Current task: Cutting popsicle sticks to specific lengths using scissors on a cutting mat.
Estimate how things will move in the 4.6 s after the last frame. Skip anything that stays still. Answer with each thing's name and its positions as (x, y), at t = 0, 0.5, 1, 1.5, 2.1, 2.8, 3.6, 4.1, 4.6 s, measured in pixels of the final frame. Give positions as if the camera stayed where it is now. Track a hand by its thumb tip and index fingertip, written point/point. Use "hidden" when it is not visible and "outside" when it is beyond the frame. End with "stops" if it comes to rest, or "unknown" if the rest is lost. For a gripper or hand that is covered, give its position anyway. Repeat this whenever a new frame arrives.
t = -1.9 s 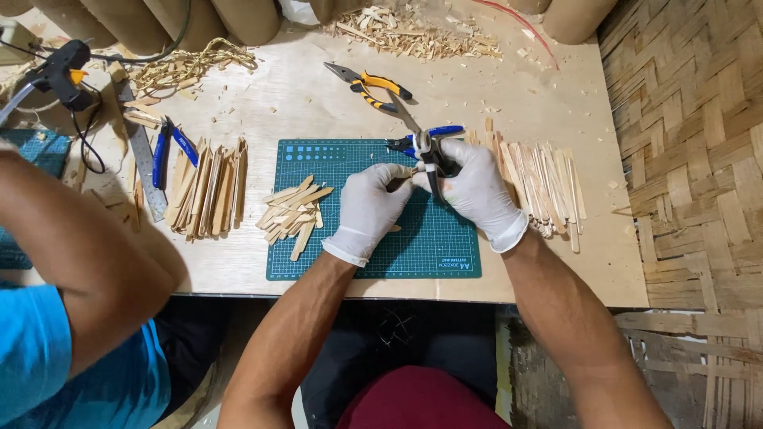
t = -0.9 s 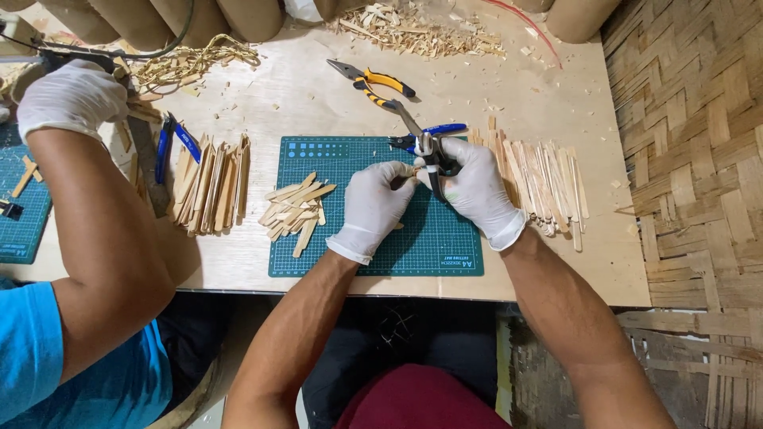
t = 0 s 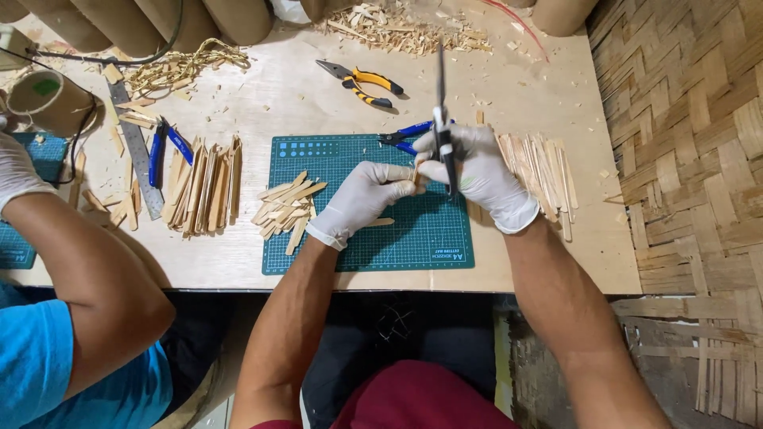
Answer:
black and white scissors: (442, 124) (412, 152) (410, 150) (404, 157) (448, 124) (377, 179) (357, 232) (359, 233) (358, 216)
short popsicle stick pieces: (416, 173) (401, 170) (402, 172) (400, 172) (408, 174) (314, 213) (310, 236) (313, 238) (308, 219)
left hand: (420, 190)/(424, 175) (407, 184)/(407, 164) (408, 184)/(407, 172) (405, 186)/(406, 176) (411, 187)/(414, 177) (308, 219)/(326, 216) (306, 238)/(323, 246) (309, 240)/(327, 250) (305, 225)/(320, 236)
right hand: (419, 171)/(419, 146) (402, 178)/(405, 159) (394, 178)/(396, 155) (396, 177)/(401, 161) (411, 172)/(416, 142) (378, 223)/(389, 221) (373, 275)/(390, 263) (370, 270)/(391, 261) (370, 251)/(388, 246)

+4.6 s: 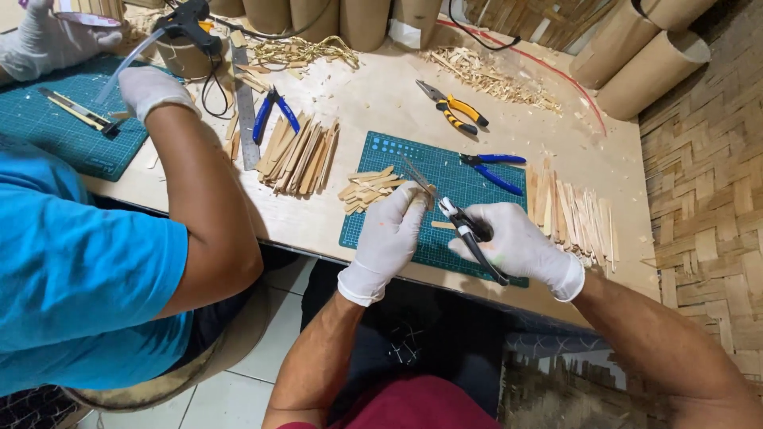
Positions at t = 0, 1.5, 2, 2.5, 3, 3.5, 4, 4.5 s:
black and white scissors: (449, 210) (457, 215) (458, 213) (457, 212) (457, 209) (464, 210) (460, 212) (481, 194)
left hand: (423, 199)/(433, 211) (440, 204)/(445, 219) (440, 204)/(446, 217) (439, 202)/(445, 216) (435, 199)/(442, 213) (427, 196)/(440, 206) (430, 193)/(439, 199) (409, 190)/(431, 193)
right hand: (454, 241)/(469, 242) (456, 246)/(460, 230) (475, 263)/(452, 215) (468, 258)/(451, 209) (468, 264)/(457, 203) (484, 241)/(473, 241) (470, 250)/(457, 237) (478, 236)/(465, 202)

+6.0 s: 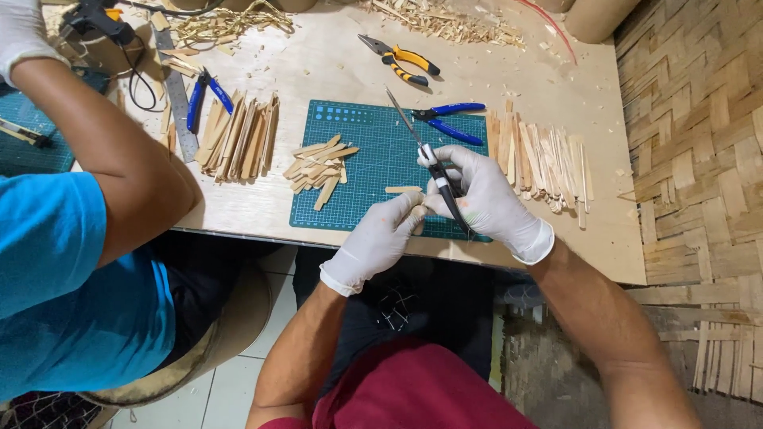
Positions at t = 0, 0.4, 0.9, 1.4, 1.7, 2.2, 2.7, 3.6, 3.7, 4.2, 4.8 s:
black and white scissors: (429, 158) (469, 149) (446, 201) (436, 202) (436, 191) (432, 178) (428, 175) (422, 165) (422, 165) (421, 167) (414, 165)
short popsicle stick pieces: (422, 205) (403, 186) (393, 185) (391, 197) (399, 181) (400, 162) (397, 160) (398, 153) (397, 153) (399, 154) (376, 158)
left hand: (424, 209)/(429, 216) (399, 186)/(413, 202) (384, 187)/(403, 196) (389, 202)/(401, 208) (393, 180)/(411, 188) (395, 166)/(411, 176) (392, 162)/(408, 173) (395, 155)/(404, 171) (392, 155)/(403, 172) (395, 155)/(404, 174) (381, 158)/(393, 169)
right hand: (423, 203)/(423, 163) (469, 188)/(447, 163) (442, 250)/(438, 189) (432, 242)/(425, 182) (436, 231)/(429, 186) (433, 216)/(427, 191) (431, 209)/(424, 192) (424, 199)/(419, 184) (423, 200)/(418, 185) (420, 203)/(433, 202) (426, 217)/(412, 149)

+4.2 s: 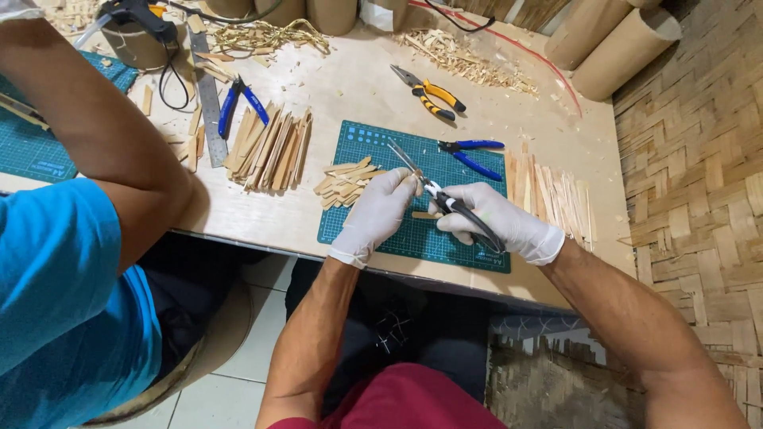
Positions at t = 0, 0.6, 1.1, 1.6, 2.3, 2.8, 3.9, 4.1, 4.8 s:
short popsicle stick pieces: (416, 178) (399, 179) (399, 181) (402, 183) (403, 182) (392, 178) (381, 159) (384, 162) (403, 170)
left hand: (412, 178)/(420, 197) (403, 179)/(414, 190) (401, 184)/(413, 192) (402, 185)/(417, 193) (402, 182)/(414, 192) (395, 185)/(409, 191) (376, 156)/(391, 163) (377, 160)/(391, 169) (400, 178)/(410, 169)
right hand: (435, 225)/(448, 226) (439, 239)/(430, 174) (438, 238)/(432, 186) (436, 237)/(436, 186) (436, 226)/(436, 186) (426, 229)/(437, 162) (489, 231)/(490, 209) (510, 218)/(508, 198) (416, 188)/(413, 164)

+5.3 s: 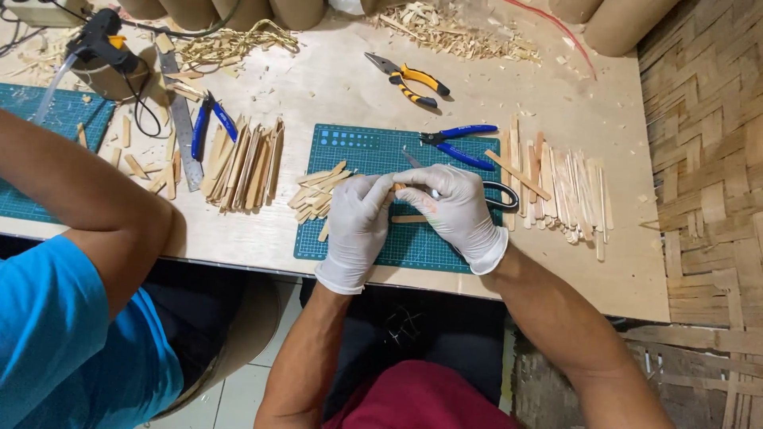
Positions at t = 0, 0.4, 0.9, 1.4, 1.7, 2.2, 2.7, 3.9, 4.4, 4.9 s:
short popsicle stick pieces: (396, 187) (394, 185) (382, 180) (372, 177) (370, 178) (373, 180) (382, 189) (375, 192) (377, 189) (373, 184)
blue-handled flush cutters: (454, 142) (454, 142) (451, 141) (494, 111) (490, 118) (439, 188) (431, 198) (424, 198) (425, 198) (419, 194)
left hand: (392, 186)/(398, 178) (392, 188)/(393, 171) (394, 192)/(380, 171) (382, 184)/(377, 183) (375, 183)/(375, 183) (379, 187)/(381, 177) (387, 195)/(393, 187) (381, 195)/(384, 194) (380, 194)/(383, 192) (376, 189)/(386, 185)
right hand: (398, 192)/(395, 178) (389, 199)/(392, 172) (457, 167)/(460, 123) (496, 117)/(482, 89) (501, 105)/(464, 93) (432, 206)/(421, 179) (428, 213)/(417, 187) (411, 205)/(426, 207) (412, 207)/(417, 201) (412, 206)/(407, 181)

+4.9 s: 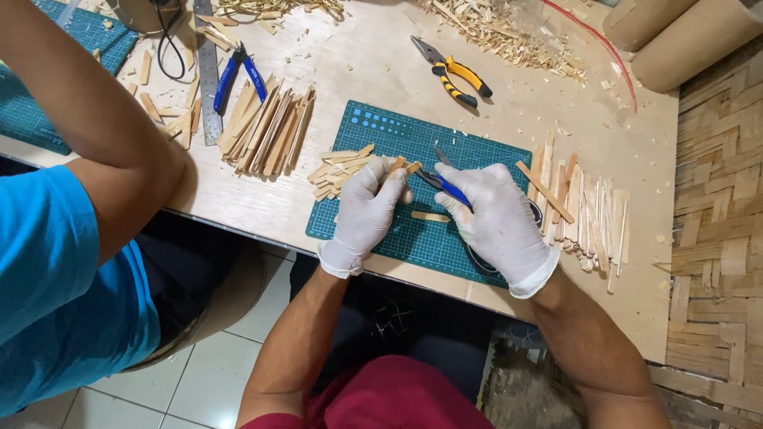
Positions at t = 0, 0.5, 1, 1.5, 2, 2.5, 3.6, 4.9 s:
left hand: (403, 172)/(413, 171) (401, 172)/(402, 160) (410, 181)/(404, 165) (411, 181)/(403, 168) (409, 184)/(404, 169) (410, 184)/(403, 170) (404, 179)/(398, 166) (413, 186)/(408, 170)
right hand: (436, 197)/(435, 171) (438, 201)/(437, 176) (432, 197)/(436, 183) (429, 191)/(439, 201) (415, 200)/(446, 204) (430, 188)/(446, 194) (432, 192)/(436, 171) (432, 193)/(442, 180)

